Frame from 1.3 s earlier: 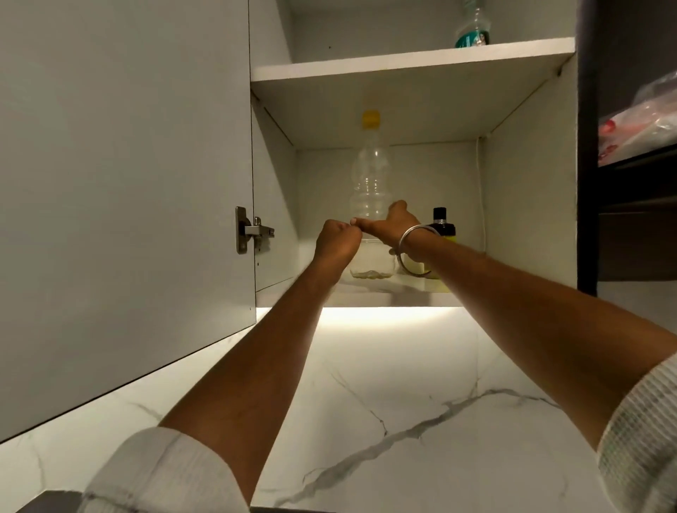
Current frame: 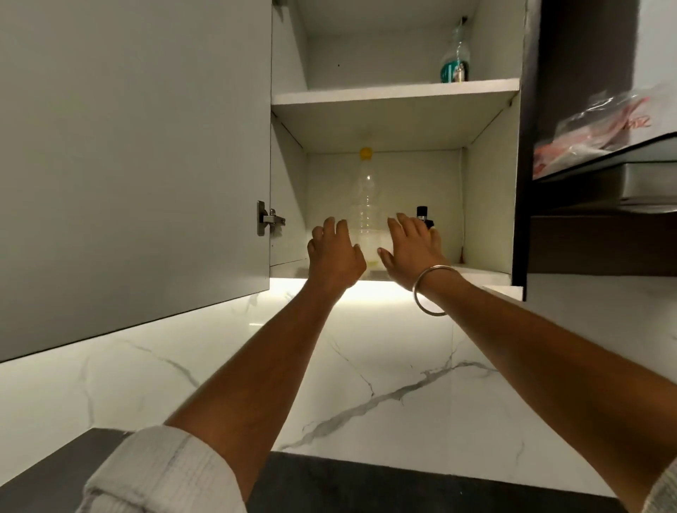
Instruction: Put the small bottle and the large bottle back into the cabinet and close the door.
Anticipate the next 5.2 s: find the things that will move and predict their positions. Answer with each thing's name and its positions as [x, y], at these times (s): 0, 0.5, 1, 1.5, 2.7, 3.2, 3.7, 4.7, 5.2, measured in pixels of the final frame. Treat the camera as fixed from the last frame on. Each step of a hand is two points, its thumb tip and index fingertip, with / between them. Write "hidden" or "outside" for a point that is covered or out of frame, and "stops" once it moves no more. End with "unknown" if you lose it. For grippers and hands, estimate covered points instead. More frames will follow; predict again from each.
brown cabinet door with paper notices: [127, 148] [127, 148] [127, 148] [127, 148] [127, 59] [300, 57] [396, 89] [404, 122] [386, 131]
left hand: [356, 242]/[341, 217] [293, 263]/[284, 215] [175, 181]/[169, 91] outside outside [409, 84]/outside [628, 193]/[584, 128] [427, 248]/[422, 206] [406, 244]/[405, 206]
right hand: [380, 247]/[391, 215] [401, 263]/[407, 219] [364, 245]/[372, 200] [349, 249]/[356, 201] [374, 249]/[379, 203] [432, 235]/[436, 182] [615, 193]/[646, 85] [529, 257]/[521, 205] [491, 251]/[501, 209]

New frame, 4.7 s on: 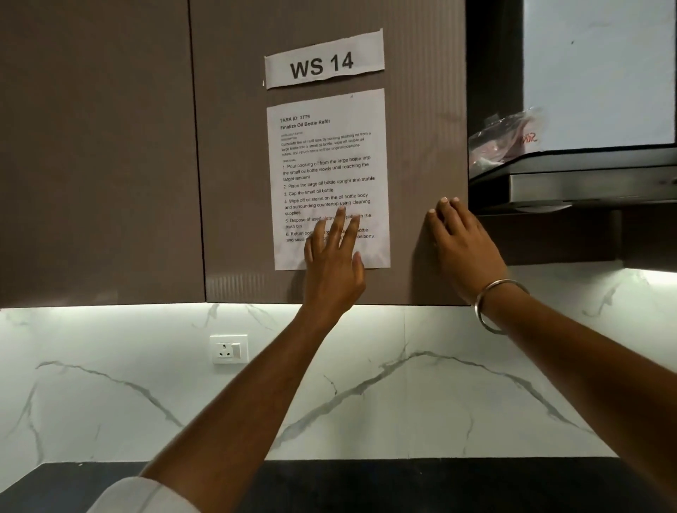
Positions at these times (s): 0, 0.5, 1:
brown cabinet door with paper notices: [331, 143] [318, 150] [318, 150]
left hand: [361, 253]/[354, 216] [345, 250]/[342, 216] [340, 247]/[332, 211]
right hand: [446, 256]/[436, 211] [419, 251]/[425, 214] [396, 240]/[396, 223]

